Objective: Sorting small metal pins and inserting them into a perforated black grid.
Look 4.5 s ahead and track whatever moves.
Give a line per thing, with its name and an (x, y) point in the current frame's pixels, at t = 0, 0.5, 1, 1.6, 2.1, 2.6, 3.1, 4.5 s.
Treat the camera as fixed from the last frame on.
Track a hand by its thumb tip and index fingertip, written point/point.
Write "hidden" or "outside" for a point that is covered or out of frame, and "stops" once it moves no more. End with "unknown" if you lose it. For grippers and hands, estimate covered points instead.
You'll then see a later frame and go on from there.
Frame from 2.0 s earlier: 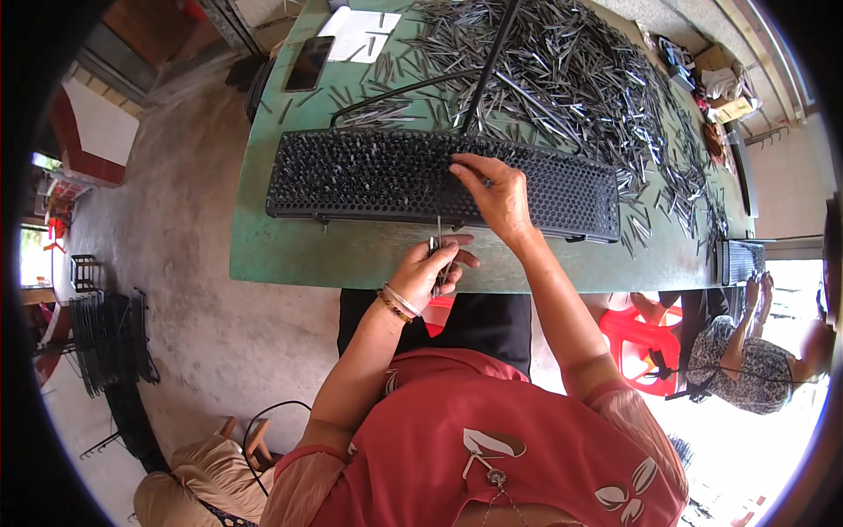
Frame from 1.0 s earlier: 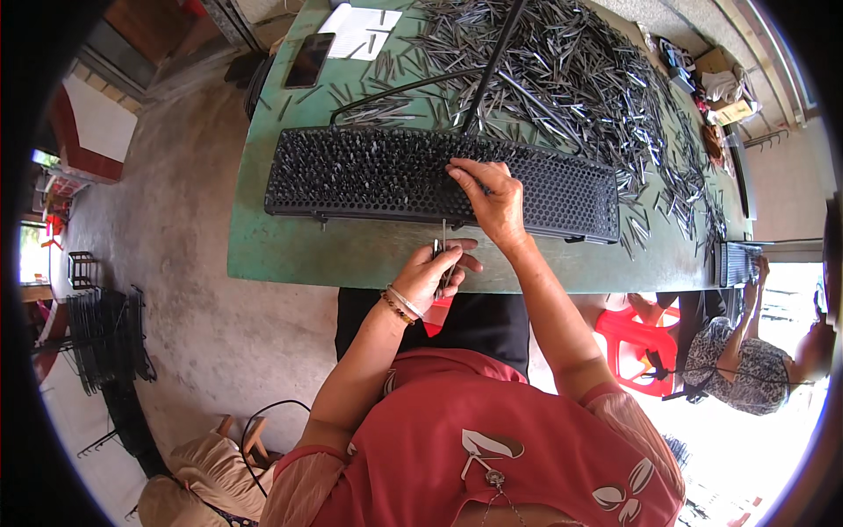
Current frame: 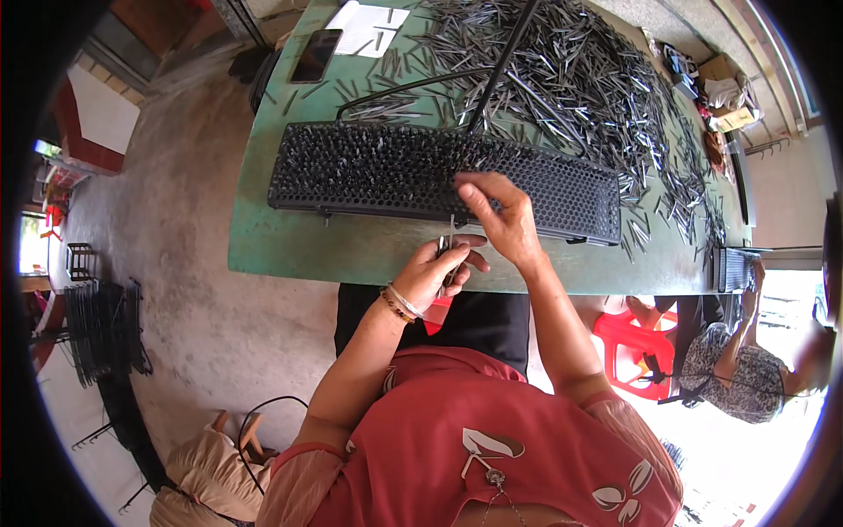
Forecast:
small bunch of metal pins: (447, 260) (439, 269) (439, 265) (435, 252) (440, 258) (439, 264) (437, 257) (415, 258)
left hand: (464, 247)/(482, 246) (447, 244)/(458, 242) (445, 252)/(458, 239) (447, 252)/(459, 236) (449, 244)/(462, 240) (448, 254)/(461, 247) (445, 251)/(458, 241) (422, 244)/(437, 240)
right hand: (465, 194)/(463, 179) (447, 173)/(447, 161) (438, 188)/(437, 173) (452, 205)/(454, 193) (464, 212)/(461, 209) (454, 172)/(455, 159) (449, 184)/(449, 167) (442, 175)/(446, 165)

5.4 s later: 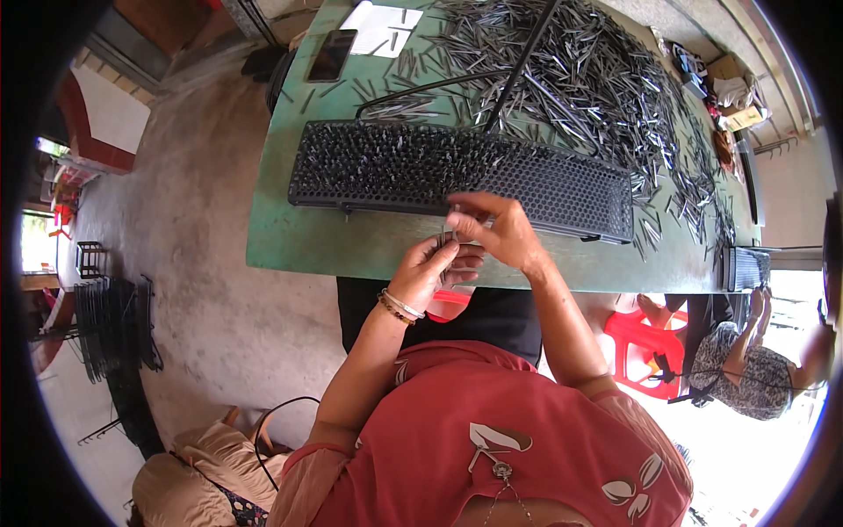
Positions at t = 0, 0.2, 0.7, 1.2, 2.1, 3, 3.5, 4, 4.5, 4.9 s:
left hand: (453, 242)/(470, 238) (457, 245)/(472, 244) (447, 251)/(469, 245) (432, 235)/(462, 233) (435, 238)/(468, 241) (419, 262)/(436, 254) (425, 255)/(442, 250) stops
right hand: (462, 211)/(461, 200) (468, 205)/(466, 191) (464, 186)/(465, 168) (474, 195)/(463, 180) (460, 243)/(456, 230) (454, 181)/(455, 169) (449, 194)/(449, 178) (449, 199)/(445, 182) (445, 198)/(440, 182) (454, 198)/(451, 179)

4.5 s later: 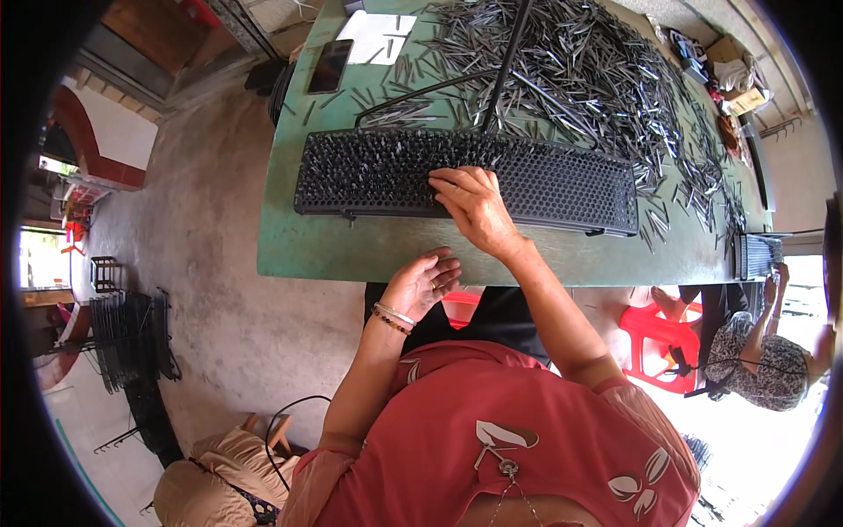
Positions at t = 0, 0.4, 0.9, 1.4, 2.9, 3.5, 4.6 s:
left hand: (431, 258)/(447, 252) (427, 254)/(442, 249) (560, 164)/(565, 149) (549, 63)/(537, 65) (562, 42)/(532, 50) (553, 49)/(536, 60) (540, 17)/(544, 22)
right hand: (444, 200)/(437, 184) (452, 200)/(448, 181) (614, 233)/(622, 220) (620, 251)/(628, 242) (612, 261)/(620, 248) (615, 257)/(625, 246) (614, 253)/(625, 243)

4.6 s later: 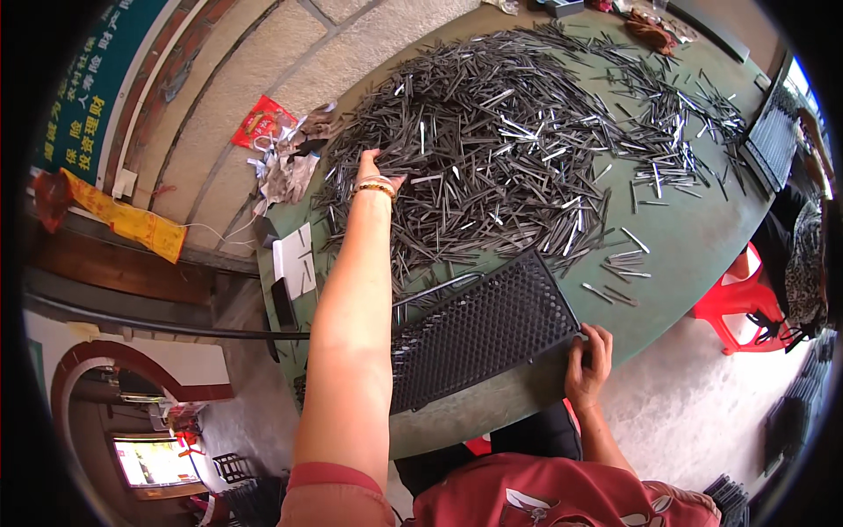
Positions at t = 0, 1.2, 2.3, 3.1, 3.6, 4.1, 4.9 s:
large handful of metal pins: hidden hidden (426, 148) (443, 176) (411, 176) (437, 183) (443, 179)
left hand: (377, 145)/(387, 142) (396, 126)/(399, 130) (460, 146)/(432, 137) (437, 156)/(444, 159) (413, 150)/(413, 155) (408, 156)/(413, 162) (430, 152)/(422, 154)
right hand: (582, 343)/(586, 328) (585, 335)/(595, 313) (481, 148)/(469, 139) (456, 154)/(451, 159) (483, 141)/(481, 142) (460, 175)/(452, 175) (471, 155)/(453, 151)

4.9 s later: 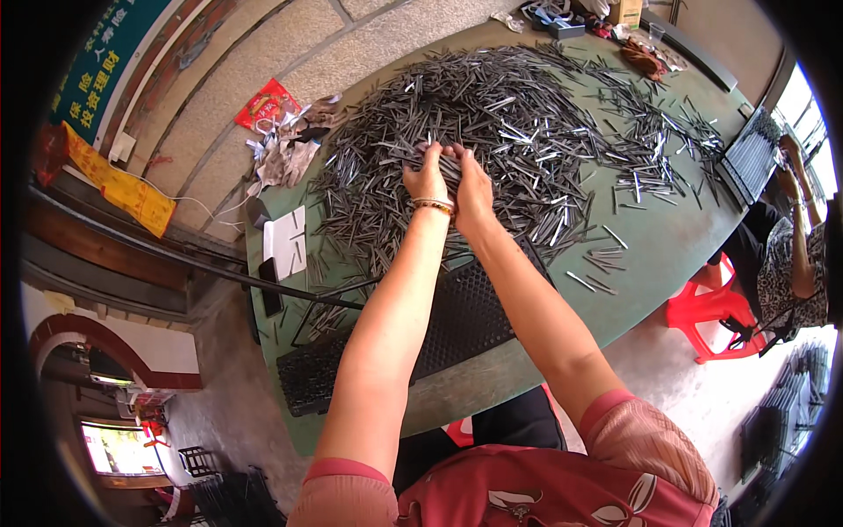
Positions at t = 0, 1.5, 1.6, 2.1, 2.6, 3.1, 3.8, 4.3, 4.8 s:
large handful of metal pins: (445, 169) (414, 339) (404, 348) (394, 367) (402, 403) (421, 421) (425, 401) stops
left hand: (437, 143)/(428, 145) (404, 306)/(407, 291) (392, 315)/(385, 298) (409, 358)/(372, 346) (410, 397)/(404, 390) (430, 416)/(436, 407) (437, 395)/(441, 391) stops
right hand: (473, 149)/(456, 145) (446, 190)/(467, 183) (442, 218)/(435, 233) (421, 348)/(397, 351) (425, 389)/(408, 391) (425, 406)/(431, 395) (429, 323)/(430, 313) (420, 291)/(417, 281) (418, 296)/(415, 286)

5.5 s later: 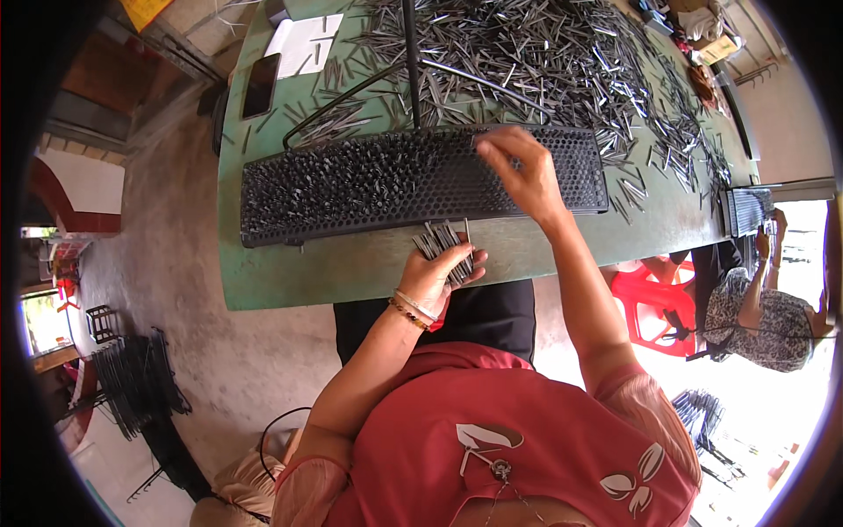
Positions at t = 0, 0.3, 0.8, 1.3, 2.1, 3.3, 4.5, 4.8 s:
single metal pin: (466, 232) (472, 225) (457, 119) hidden hidden hidden hidden hidden
right hand: (483, 156)/(481, 143) (471, 202)/(469, 197) (468, 130)/(470, 118) (458, 142)/(459, 129) (486, 139)/(486, 132) (476, 140)/(478, 130) (476, 144)/(478, 131) (455, 212)/(459, 202)

